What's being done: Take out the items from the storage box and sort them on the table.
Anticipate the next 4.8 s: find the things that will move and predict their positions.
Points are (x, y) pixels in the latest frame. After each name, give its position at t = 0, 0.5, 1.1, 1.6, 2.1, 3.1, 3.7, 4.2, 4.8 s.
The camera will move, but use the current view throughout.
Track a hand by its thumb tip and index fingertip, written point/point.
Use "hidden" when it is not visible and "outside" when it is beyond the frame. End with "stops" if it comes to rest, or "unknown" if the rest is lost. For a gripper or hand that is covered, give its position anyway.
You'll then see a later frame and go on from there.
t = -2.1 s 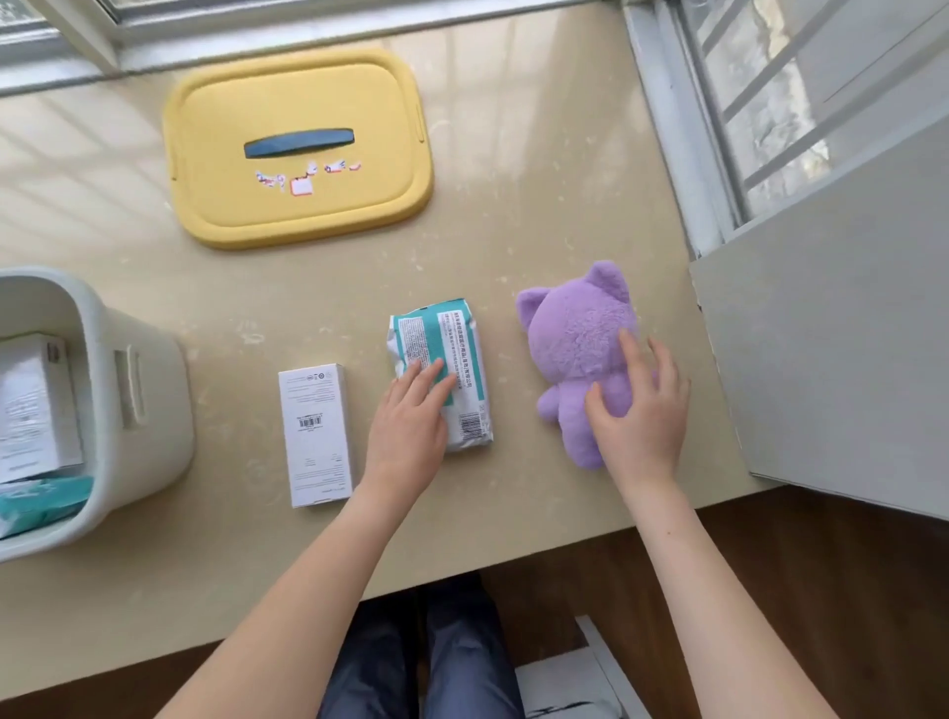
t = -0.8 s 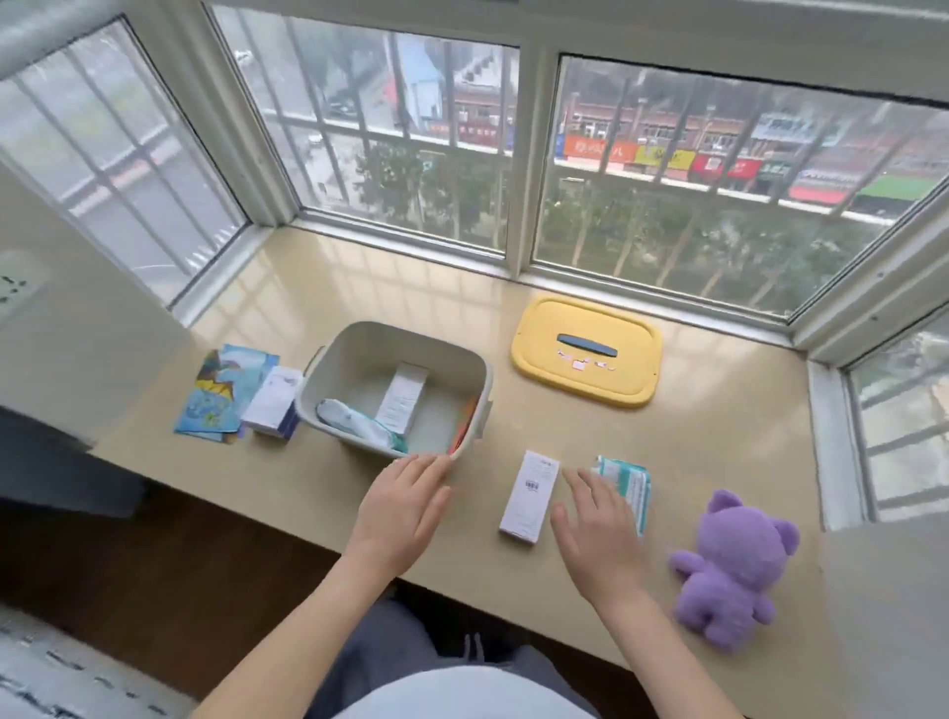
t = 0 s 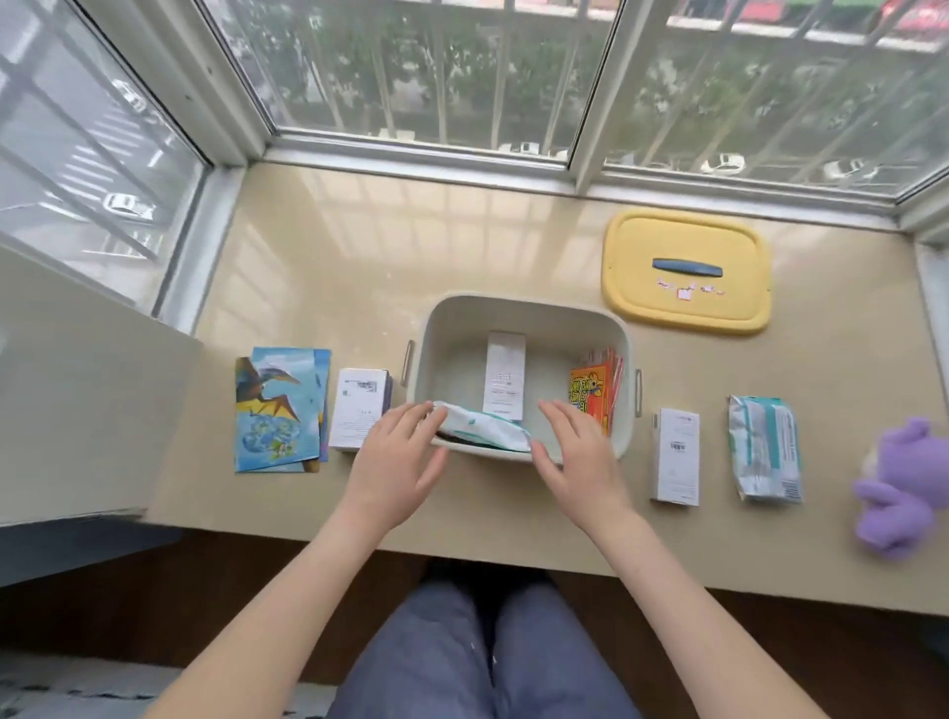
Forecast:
teal and white wipes pack: (483, 427) (463, 424) (496, 398) (603, 373) (632, 360) (675, 371) (802, 561) (924, 518) (835, 464)
slim white carton: (504, 375) (504, 375) (504, 375) (504, 375) (526, 387) (526, 326) (638, 436) (766, 457) (680, 442)
left hand: (443, 443)/(441, 414) (442, 413)/(437, 390) (444, 398)/(443, 377) (497, 373)/(489, 347) (555, 393)/(534, 354) (542, 375)/(514, 302) (644, 500)/(631, 412) (813, 513)/(755, 440) (706, 474)/(668, 432)
right hand: (535, 441)/(541, 408) (474, 442)/(462, 405) (505, 409)/(498, 375) (608, 371)/(628, 341) (635, 361)/(658, 335) (690, 370)/(740, 321) (830, 559)/(887, 531) (935, 509)/outside (851, 459)/(870, 433)

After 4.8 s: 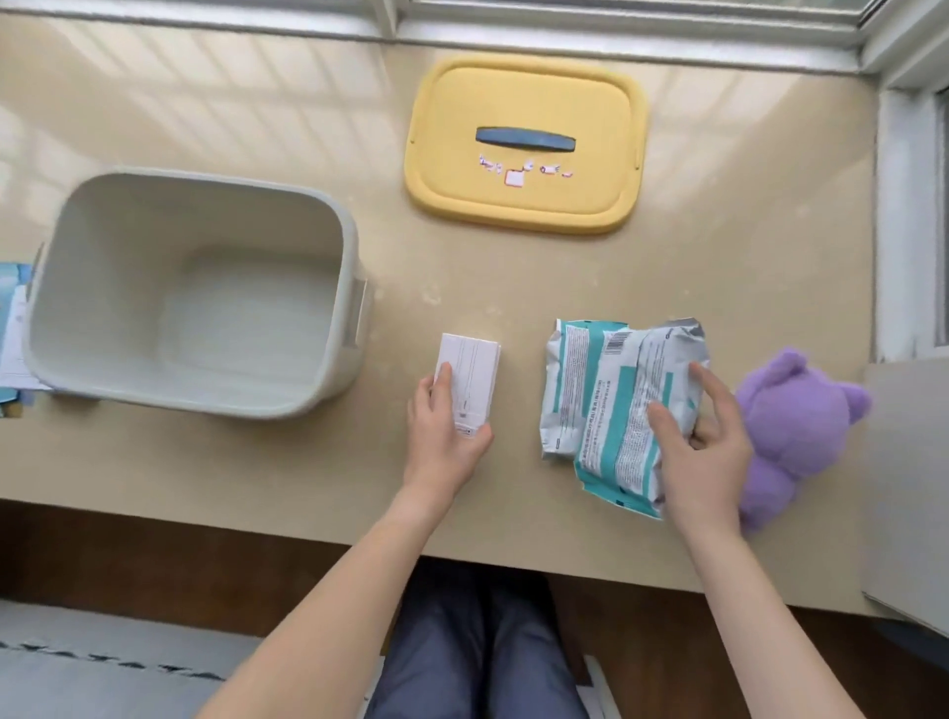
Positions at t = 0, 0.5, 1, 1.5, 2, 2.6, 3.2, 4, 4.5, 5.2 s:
teal and white wipes pack: (641, 415) (609, 391) (616, 385) (602, 382) stops
slim white carton: (466, 383) (468, 382) (468, 383) (467, 380) (447, 409) stops
stack of orange warmer packets: (314, 336) (314, 336) (314, 336) (314, 336) (314, 336) (314, 336) (314, 336) (314, 336) (316, 298) (322, 285)
left hand: (483, 426)/(442, 369) (486, 420)/(443, 365) (485, 422)/(444, 365) (486, 421)/(444, 364) (433, 396)/(415, 321) (66, 651)/(106, 530) outside (116, 345)/(137, 318) (119, 344)/(145, 324) (116, 342)/(143, 323)
right hand: (654, 409)/(687, 371) (621, 388)/(650, 347) (566, 401)/(646, 354) (553, 407)/(609, 354) (712, 377)/(738, 300) (474, 573)/(495, 461) (178, 462)/(194, 389) (268, 342)/(296, 296) (285, 335)/(310, 298) (314, 340)/(313, 319)

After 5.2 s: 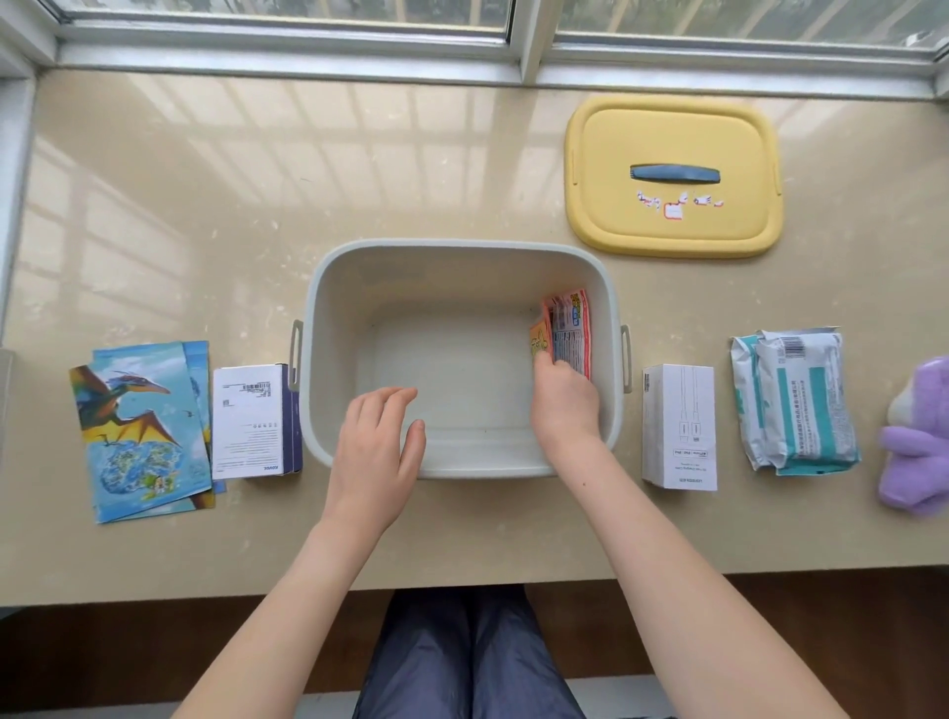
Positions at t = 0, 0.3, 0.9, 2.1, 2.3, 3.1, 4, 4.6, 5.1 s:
stack of orange warmer packets: (546, 334) (526, 366) (545, 372) (718, 372) (713, 360) (794, 350) (890, 655) (608, 550) (591, 515)
single orange warmer packet: (574, 331) (574, 331) hidden (573, 336) (579, 325) (642, 300) (657, 558) (523, 598) (512, 570)
left hand: (414, 419)/(410, 395) (405, 423)/(403, 402) (409, 432)/(403, 405) (586, 350)/(564, 327) (589, 348)/(590, 336) (615, 348)/(630, 311) (617, 616)/(665, 584) (507, 628)/(508, 602) (496, 597)/(498, 578)
right hand: (563, 389)/(546, 368) (551, 376)/(532, 347) (570, 388)/(563, 341) (757, 388)/(775, 344) (750, 375)/(765, 329) (864, 376)/(890, 315) outside (644, 562)/(631, 527) (628, 534)/(623, 496)

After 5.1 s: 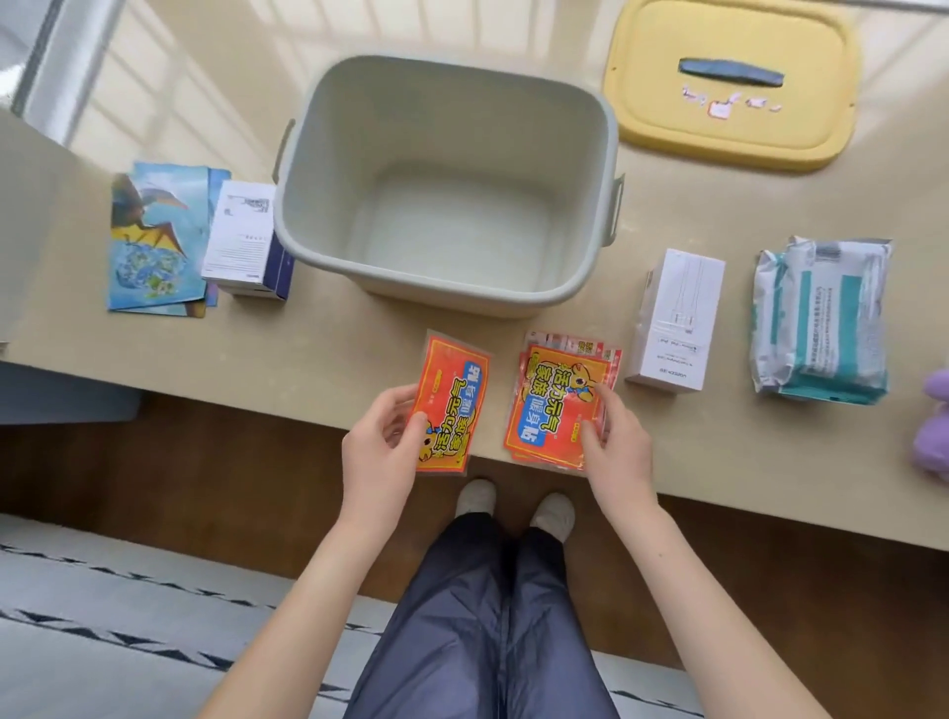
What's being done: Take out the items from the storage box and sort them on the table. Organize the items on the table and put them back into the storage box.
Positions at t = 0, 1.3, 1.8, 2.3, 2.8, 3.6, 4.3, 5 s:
stack of orange warmer packets: (559, 405) (600, 408) (600, 408) hidden hidden hidden hidden hidden
single orange warmer packet: (451, 405) (564, 402) stops
left hand: (423, 414)/(428, 391) (536, 395)/(537, 380) (533, 403)/(523, 375) (566, 541)/(536, 405) (510, 587)/(484, 471) outside/(1, 314) outside (116, 262)/(108, 232)
right hand: (590, 419)/(595, 383) (651, 444)/(667, 414) (668, 438)/(683, 407) outside/(948, 439) outside (407, 333)/(452, 288) (64, 236)/(77, 188) (181, 272)/(207, 236)

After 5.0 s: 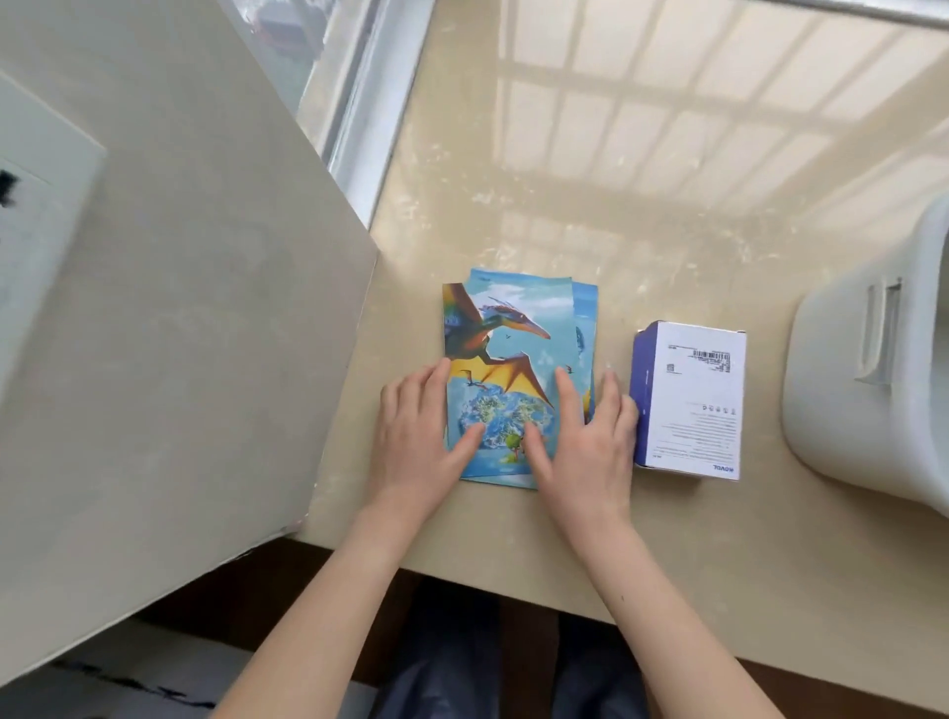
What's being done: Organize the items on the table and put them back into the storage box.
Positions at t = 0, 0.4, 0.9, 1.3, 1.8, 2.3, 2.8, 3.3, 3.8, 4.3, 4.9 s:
blue dinosaur booklets: (513, 377) (517, 376) (521, 386) (519, 385) (926, 405) outside outside outside outside hidden hidden
white and blue cartons: (691, 399) (691, 399) (691, 399) (691, 399) (696, 399) (701, 399) (664, 387) (675, 387) outside outside outside
left hand: (477, 417)/(440, 362) (477, 420)/(452, 360) (472, 422)/(449, 365) (462, 425)/(446, 382) (566, 446)/(536, 352) (769, 445)/(673, 351) (733, 448)/(658, 366) (734, 461)/(674, 362) outside unknown
right hand: (535, 421)/(570, 372) (546, 415)/(560, 377) (544, 416)/(559, 368) (557, 424)/(558, 369) (927, 496)/outside outside outside outside outside unknown

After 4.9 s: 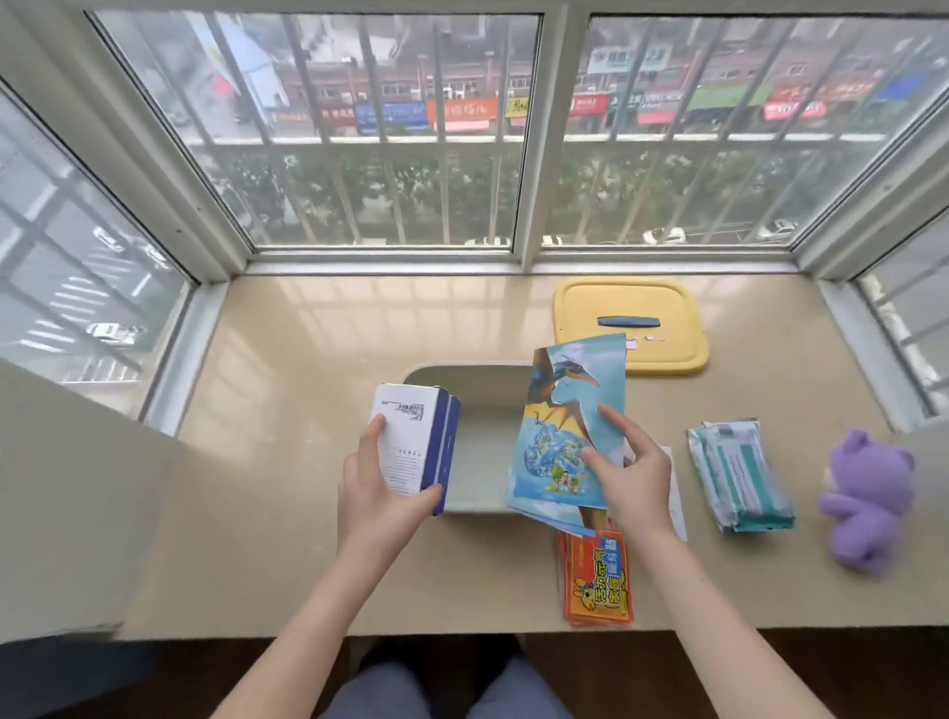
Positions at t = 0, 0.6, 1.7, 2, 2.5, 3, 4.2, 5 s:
blue dinosaur booklets: (569, 430) (520, 440) (506, 444) stops
white and blue cartons: (414, 443) (423, 437) (438, 442) (434, 444) (435, 445) (469, 423) (502, 433) (508, 416)
left hand: (439, 491)/(383, 414) (450, 467)/(399, 418) (463, 473)/(415, 421) (457, 474)/(411, 421) (455, 476)/(411, 423) (477, 460)/(450, 399) (487, 467)/(474, 418) (479, 440)/(481, 402)
right hand: (585, 449)/(597, 408) (529, 455)/(535, 422) (534, 472)/(528, 436) (540, 473)/(527, 433) (524, 467)/(526, 428) (576, 438)/(592, 397) stops

